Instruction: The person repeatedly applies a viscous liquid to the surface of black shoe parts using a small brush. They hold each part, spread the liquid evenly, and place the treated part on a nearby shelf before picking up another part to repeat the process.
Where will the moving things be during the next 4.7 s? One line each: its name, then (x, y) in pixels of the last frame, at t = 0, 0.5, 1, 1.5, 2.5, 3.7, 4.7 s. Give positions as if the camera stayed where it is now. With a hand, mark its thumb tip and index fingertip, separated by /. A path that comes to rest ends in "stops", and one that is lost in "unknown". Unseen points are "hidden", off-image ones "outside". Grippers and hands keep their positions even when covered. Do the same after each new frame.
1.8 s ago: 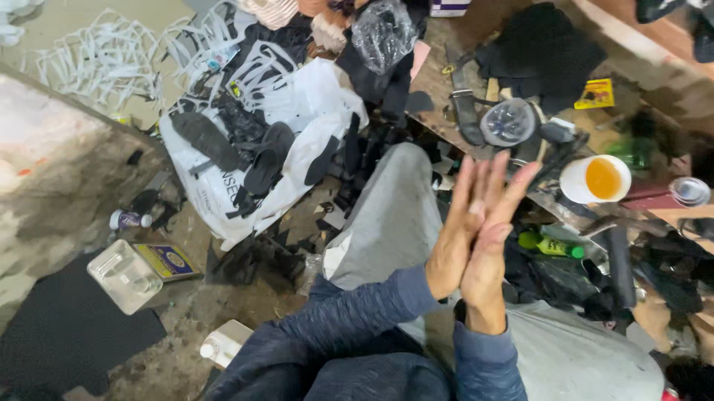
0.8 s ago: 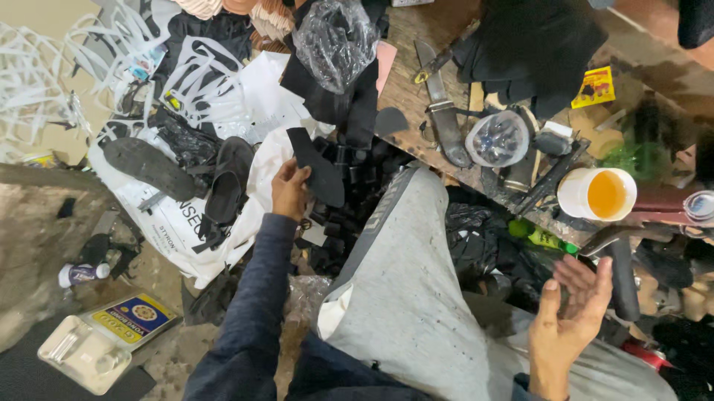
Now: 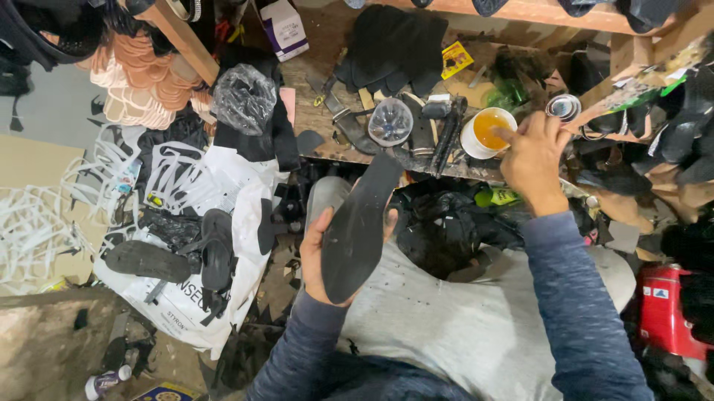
black pointed shoe sole: (359, 228) (442, 194) (444, 198) (413, 184) (403, 251) (401, 205) (401, 201)
left hand: (327, 207)/(363, 178) (401, 174)/(441, 140) (398, 179)/(440, 134) (360, 169)/(398, 135) (371, 237)/(423, 198) (382, 204)/(397, 174) (381, 201)/(405, 161)
right hand: (512, 151)/(496, 132) (476, 244)/(472, 196) (475, 262)/(458, 222) (429, 294)/(428, 264) (495, 231)/(467, 206) (487, 207)/(471, 174) (421, 300)/(385, 279)

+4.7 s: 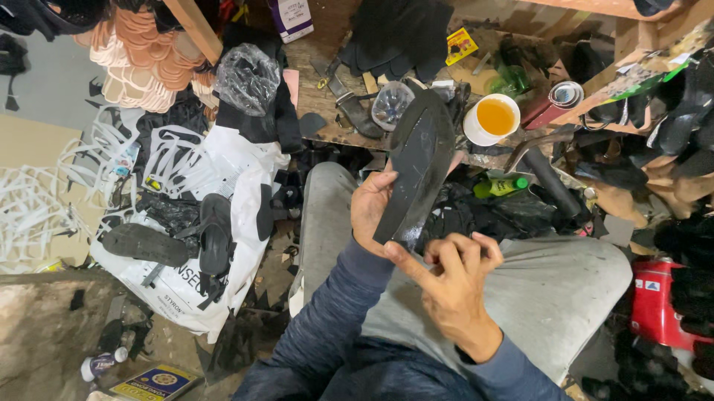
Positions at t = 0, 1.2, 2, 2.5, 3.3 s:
black pointed shoe sole: (417, 167) (397, 219) (401, 197) (411, 213) (401, 210)
left hand: (392, 175)/(418, 135) (364, 195)/(427, 151) (367, 176)/(413, 134) (369, 160)/(420, 146) (355, 165)/(416, 156)
right hand: (429, 273)/(395, 249) (490, 207)/(471, 179) (438, 253)/(415, 230) (450, 221)/(410, 197) (444, 228)/(398, 208)

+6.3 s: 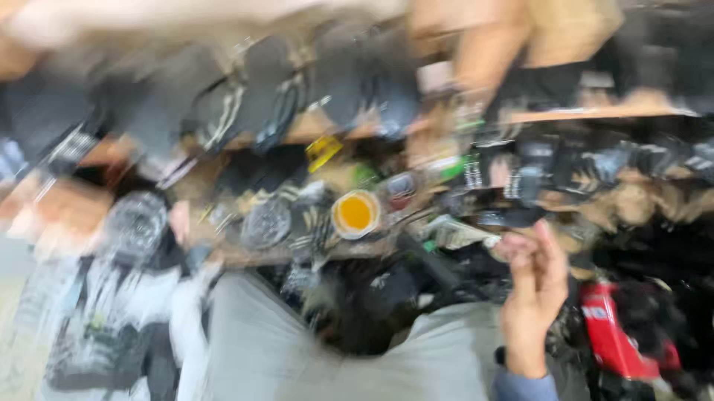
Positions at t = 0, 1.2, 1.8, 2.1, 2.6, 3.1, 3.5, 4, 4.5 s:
black pointed shoe sole: hidden (180, 346) (208, 360) (230, 346) (255, 313) (254, 321) (248, 321) (236, 308) (230, 377)
left hand: (190, 392)/(187, 384) (164, 338)/(146, 340) (139, 376)/(187, 320) (176, 350)/(217, 320) (214, 309)/(248, 272) (211, 317)/(242, 268) (204, 326)/(233, 273) (172, 319)/(206, 280) (171, 377)/(236, 326)
right hand: (520, 252)/(541, 223) (311, 332)/(309, 300) (350, 251)/(350, 219) (337, 240)/(346, 224) (314, 293)/(309, 278) (287, 381)/(253, 349) (299, 367)/(252, 343) outside/(219, 370) (306, 343)/(263, 327)

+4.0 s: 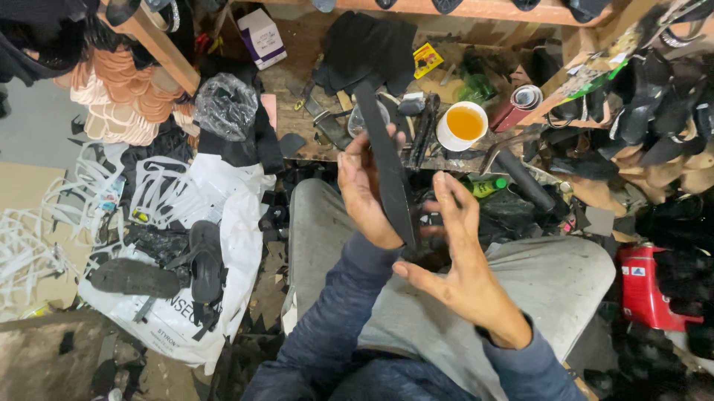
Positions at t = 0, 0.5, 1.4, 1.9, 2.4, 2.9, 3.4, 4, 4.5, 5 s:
black pointed shoe sole: (386, 167) (399, 216) (402, 186) (392, 194) (424, 167) (429, 160) (405, 149) (399, 221) (398, 222) (403, 215)
left hand: (346, 156)/(375, 128) (370, 194)/(427, 162) (366, 186)/(396, 142) (365, 193)/(384, 165) (388, 163)/(415, 119) (391, 161)/(420, 120) (364, 160)/(386, 110) (376, 195)/(441, 162) (374, 199)/(444, 160) (375, 190)/(432, 143)
right hand: (410, 264)/(430, 187) (482, 192)/(475, 154) (438, 217)/(407, 198) (482, 136)/(470, 121) (443, 222)/(426, 175) (449, 220)/(418, 182) (418, 260)/(444, 186) (489, 189)/(484, 149) (507, 184)/(473, 158) (467, 209)/(441, 181)

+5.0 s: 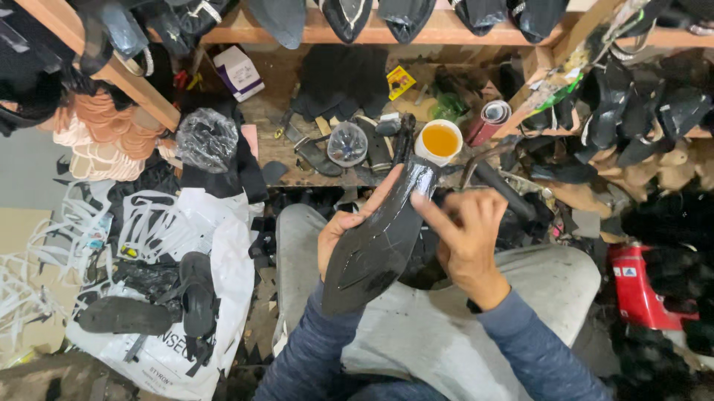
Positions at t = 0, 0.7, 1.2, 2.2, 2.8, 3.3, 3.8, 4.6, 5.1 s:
black pointed shoe sole: (379, 239) (387, 226) (374, 219) (372, 232) (550, 248) (698, 234) outside outside outside
left hand: (350, 218)/(402, 168) (352, 203)/(387, 154) (349, 201)/(383, 153) (344, 215)/(378, 165) (482, 222)/(504, 191) (552, 255)/(567, 232) (676, 206)/(703, 182) outside outside
right hand: (443, 228)/(414, 204) (439, 226)/(400, 201) (423, 258)/(371, 249) (425, 277)/(394, 264) (533, 266)/(593, 240) (666, 269)/outside outside (668, 199)/(688, 207) (665, 199)/(688, 207)

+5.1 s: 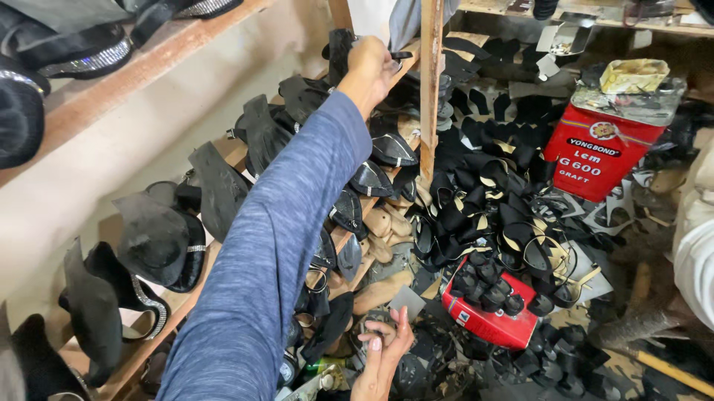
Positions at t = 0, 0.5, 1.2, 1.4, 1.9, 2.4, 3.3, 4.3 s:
left hand: (391, 32)/(391, 31) (382, 179)/(407, 167) outside outside outside outside outside unknown
right hand: (379, 336)/(406, 309) (370, 334)/(396, 309) outside outside outside outside outside outside

